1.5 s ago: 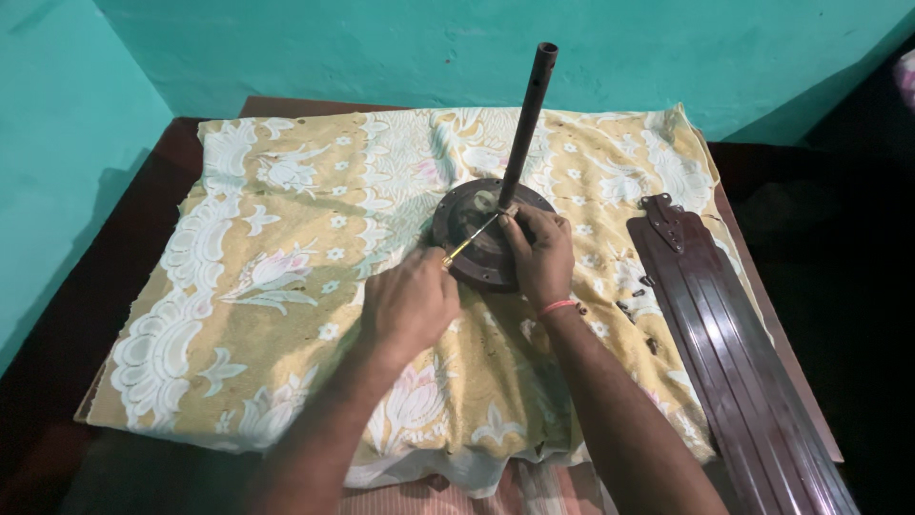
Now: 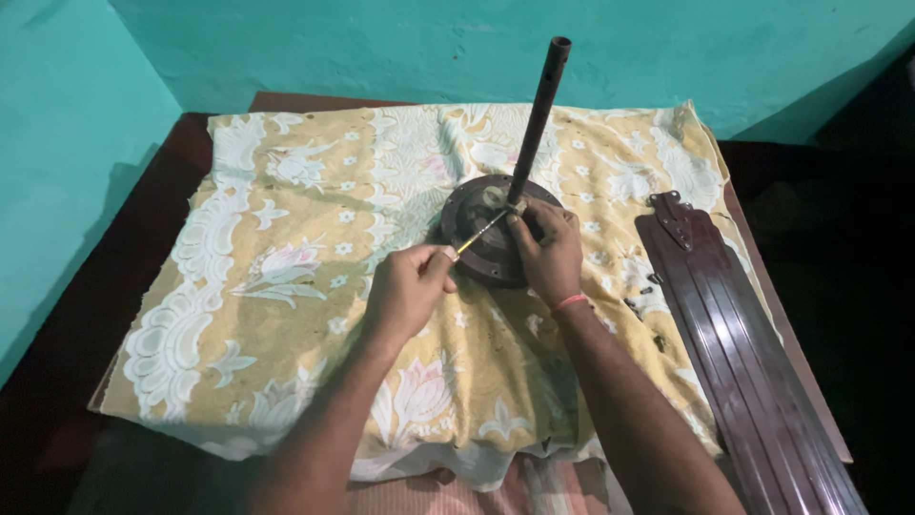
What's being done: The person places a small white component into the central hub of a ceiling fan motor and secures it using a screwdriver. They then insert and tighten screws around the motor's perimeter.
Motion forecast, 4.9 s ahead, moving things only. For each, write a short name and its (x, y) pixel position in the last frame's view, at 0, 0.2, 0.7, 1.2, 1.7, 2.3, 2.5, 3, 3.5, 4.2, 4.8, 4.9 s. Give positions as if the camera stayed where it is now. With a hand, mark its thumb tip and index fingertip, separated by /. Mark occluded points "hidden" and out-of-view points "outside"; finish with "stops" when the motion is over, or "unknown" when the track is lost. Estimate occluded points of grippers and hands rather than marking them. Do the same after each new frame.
yellow-handled screwdriver: (462, 249) (471, 247) (470, 244) (470, 245) (473, 243) (472, 245) (473, 248) (472, 250) (472, 244) (467, 261) (466, 299) (470, 300)
left hand: (450, 256)/(451, 265) (471, 274)/(464, 250) (461, 268)/(460, 241) (467, 254)/(466, 250) (465, 251)/(475, 245) (466, 255)/(474, 247) (468, 260)/(467, 244) (466, 262)/(470, 248) (473, 248)/(473, 235) (463, 276)/(458, 256) (444, 314)/(443, 288) (454, 315)/(454, 289)
right hand: (513, 223)/(520, 206) (511, 222)/(518, 204) (513, 221)/(517, 204) (512, 219)/(518, 201) (513, 220)/(519, 203) (513, 222)/(519, 203) (513, 221)/(518, 202) (508, 222)/(513, 206) (509, 217)/(516, 198) (509, 232)/(522, 198) (638, 323)/(635, 305) (610, 324)/(613, 309)

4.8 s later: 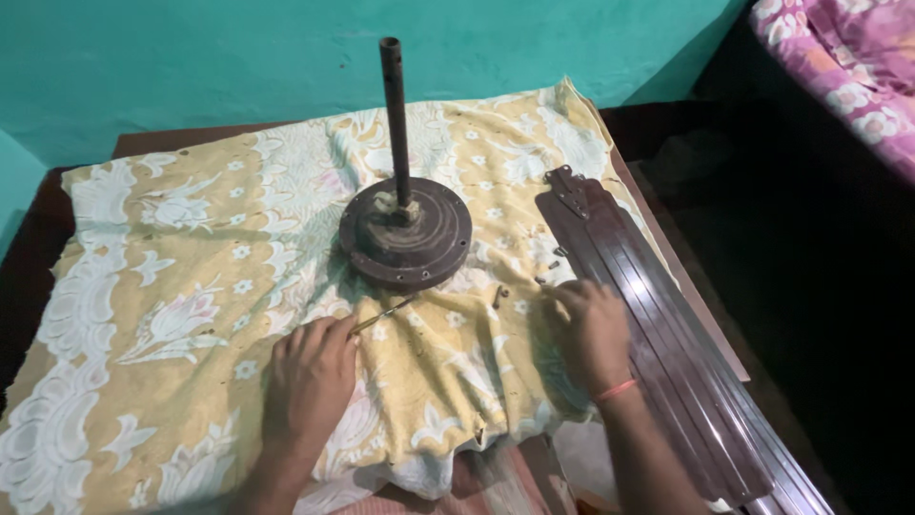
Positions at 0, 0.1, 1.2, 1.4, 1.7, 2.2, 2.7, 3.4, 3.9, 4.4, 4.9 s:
yellow-handled screwdriver: (360, 326) (363, 326) (338, 327) stops
small dark bolt: (497, 298) (497, 298) (455, 236) (437, 227) (420, 215) (415, 212) (417, 213) (417, 207) stops
left hand: (354, 342)/(349, 316) (365, 340)/(361, 314) (392, 258)/(393, 250) (366, 205)/(369, 194) (368, 201)/(370, 190) (379, 198)/(385, 187) (395, 197)/(401, 189) (393, 201)/(401, 193) stops
right hand: (548, 310)/(543, 293) (521, 317)/(522, 301) (459, 239)/(459, 227) (437, 226)/(439, 213) (418, 217)/(419, 204) (417, 217)/(418, 204) (418, 212)/(419, 203) (421, 210)/(423, 204) stops

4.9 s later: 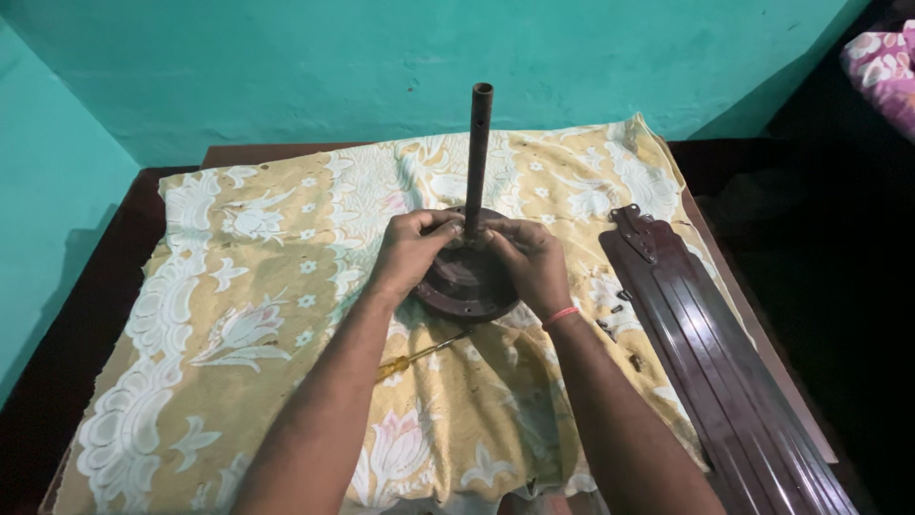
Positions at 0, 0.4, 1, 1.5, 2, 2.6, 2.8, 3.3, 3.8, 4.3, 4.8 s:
right hand: (488, 238)/(488, 226) (489, 234)/(488, 230) (494, 232)/(495, 234) (491, 231)/(496, 229) (485, 233)/(491, 229) (490, 228)/(492, 226) (490, 232)/(492, 223) (505, 242)/(497, 224) (506, 253)/(494, 223) (505, 256)/(490, 219) (494, 245)/(489, 213)

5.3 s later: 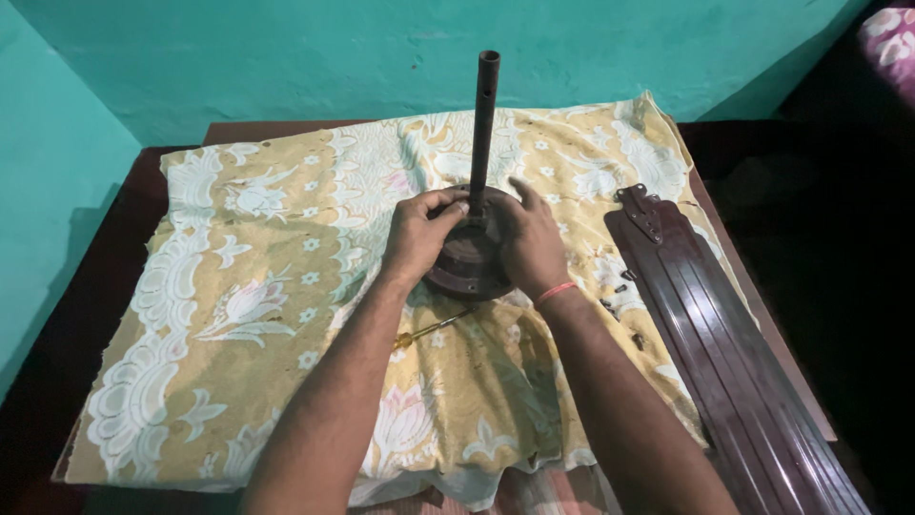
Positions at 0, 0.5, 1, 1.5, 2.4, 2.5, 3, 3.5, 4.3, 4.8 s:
yellow-handled screwdriver: (415, 335) (415, 335) (415, 335) (415, 335) (415, 335) (415, 335) (415, 335) (415, 335) (382, 329) (417, 327)
left hand: (463, 209)/(468, 200) (462, 208)/(467, 199) (463, 206)/(468, 197) (462, 206)/(465, 199) (461, 207)/(461, 199) (463, 209)/(463, 200) (450, 204)/(447, 198) (401, 291)/(395, 281) (354, 350)/(350, 333) (385, 349)/(381, 330)
right hand: (497, 224)/(489, 195) (496, 222)/(493, 199) (497, 220)/(486, 195) (487, 212)/(487, 201) (486, 210)/(487, 198) (488, 210)/(487, 199) (520, 222)/(527, 204) (602, 263)/(604, 252) (578, 339)/(590, 320) (469, 391)/(505, 332)

